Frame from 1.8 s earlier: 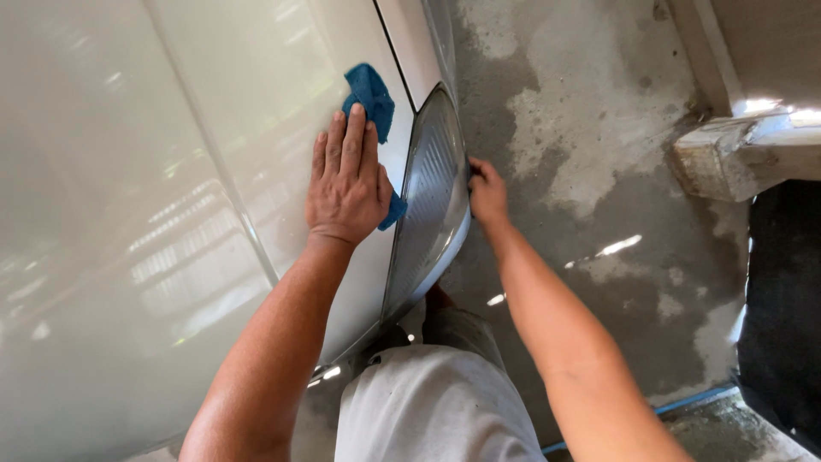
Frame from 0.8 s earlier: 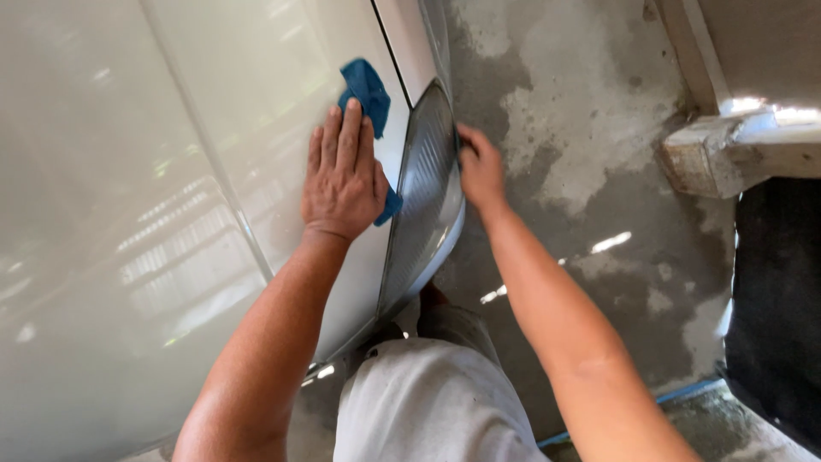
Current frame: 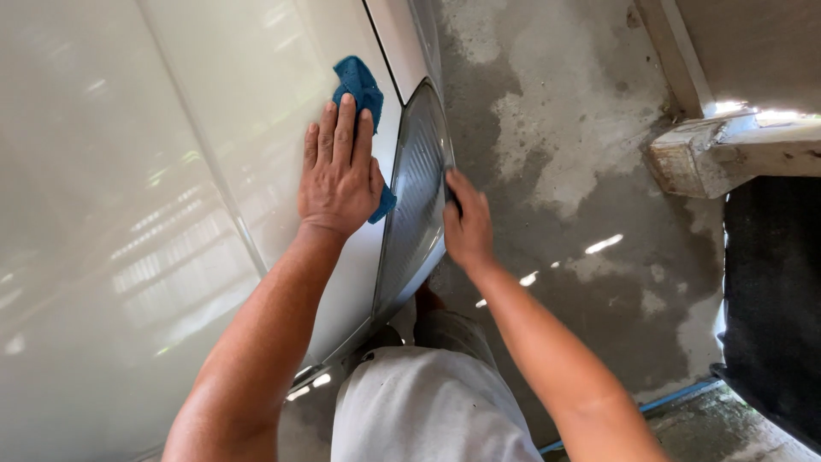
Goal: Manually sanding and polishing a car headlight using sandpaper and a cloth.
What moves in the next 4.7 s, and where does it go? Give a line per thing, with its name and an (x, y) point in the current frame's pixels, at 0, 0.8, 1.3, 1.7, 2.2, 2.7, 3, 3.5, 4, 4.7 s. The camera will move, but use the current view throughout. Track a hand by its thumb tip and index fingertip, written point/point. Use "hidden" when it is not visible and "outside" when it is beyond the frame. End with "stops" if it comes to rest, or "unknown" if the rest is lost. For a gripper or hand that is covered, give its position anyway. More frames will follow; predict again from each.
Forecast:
blue cloth: (362, 122) (464, 191) (447, 221) (395, 300) (411, 389) (428, 420) (418, 410) (382, 405) (416, 432) outside
folded gray sandpaper: (450, 187) (502, 258) (485, 258) (454, 306) (431, 390) (453, 433) (448, 429) (460, 459) (463, 446) outside
left hand: (370, 161)/(361, 113) (427, 242)/(442, 215) (421, 263)/(434, 234) (383, 308)/(390, 281) (405, 438)/(398, 406) (419, 440)/(414, 417) (427, 433)/(408, 409) (397, 426)/(388, 403) (411, 441)/(396, 413) outside
right hand: (452, 206)/(449, 174) (508, 265)/(503, 242) (491, 265)/(484, 239) (466, 305)/(453, 277) (410, 392)/(415, 377) (422, 452)/(433, 413) (427, 450)/(430, 413) outside/(446, 439) (440, 461)/(449, 434) outside/(464, 449)

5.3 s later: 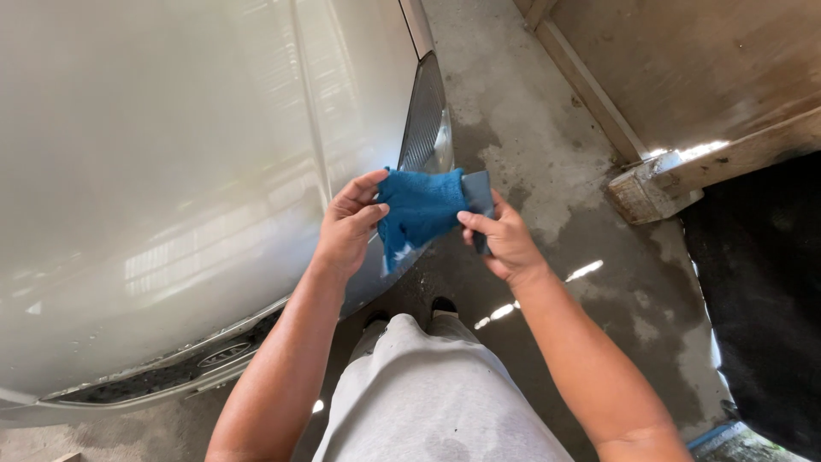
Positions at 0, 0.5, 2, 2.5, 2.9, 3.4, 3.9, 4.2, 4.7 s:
blue cloth: (418, 209) (427, 216) (413, 124) (426, 66) (428, 176) (445, 176) (395, 81) stops
folded gray sandpaper: (478, 205) (484, 193) (501, 161) (504, 171) (503, 174) (512, 197) (461, 158) (441, 143) (445, 135)
left hand: (386, 209)/(387, 175) (405, 227)/(397, 188) (437, 177)/(428, 133) (452, 105)/(450, 72) (420, 210)/(430, 195) (425, 211)/(435, 198) (411, 108)/(406, 74) stops
right hand: (462, 216)/(463, 192) (464, 212)/(472, 193) (494, 169)/(493, 163) (506, 162)/(496, 168) (512, 164)/(497, 166) (516, 186)/(507, 185) (462, 156)/(466, 154) (437, 146)/(443, 139) (444, 141)/(448, 127)

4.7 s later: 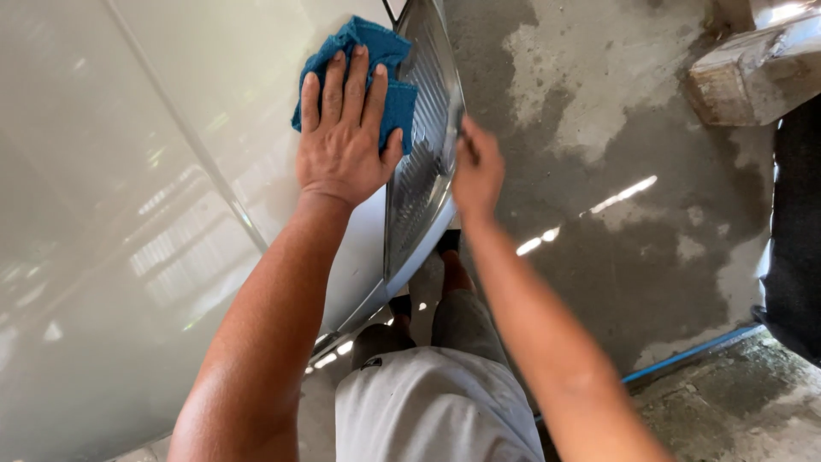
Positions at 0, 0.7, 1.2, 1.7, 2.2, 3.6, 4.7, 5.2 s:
folded gray sandpaper: (458, 135) (448, 140) (447, 139) (452, 160) (451, 193) (468, 160) (460, 187) (450, 184)
right hand: (458, 144)/(463, 119) (446, 159)/(446, 132) (447, 156)/(447, 131) (453, 173)/(458, 151) (455, 188)/(460, 169) (470, 158)/(470, 140) (465, 182)/(469, 167) (451, 186)/(459, 164)

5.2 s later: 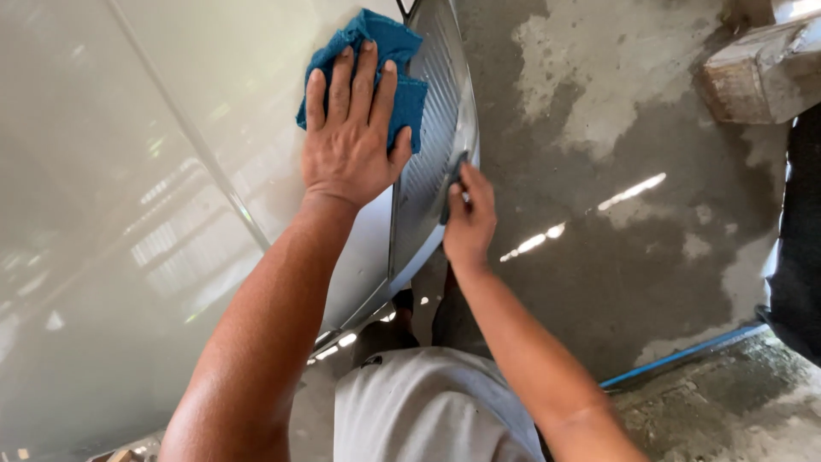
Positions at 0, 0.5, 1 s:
folded gray sandpaper: (454, 185) (457, 151) (440, 154)
right hand: (456, 187)/(464, 165) (458, 161)/(462, 136) (440, 168)/(440, 145)

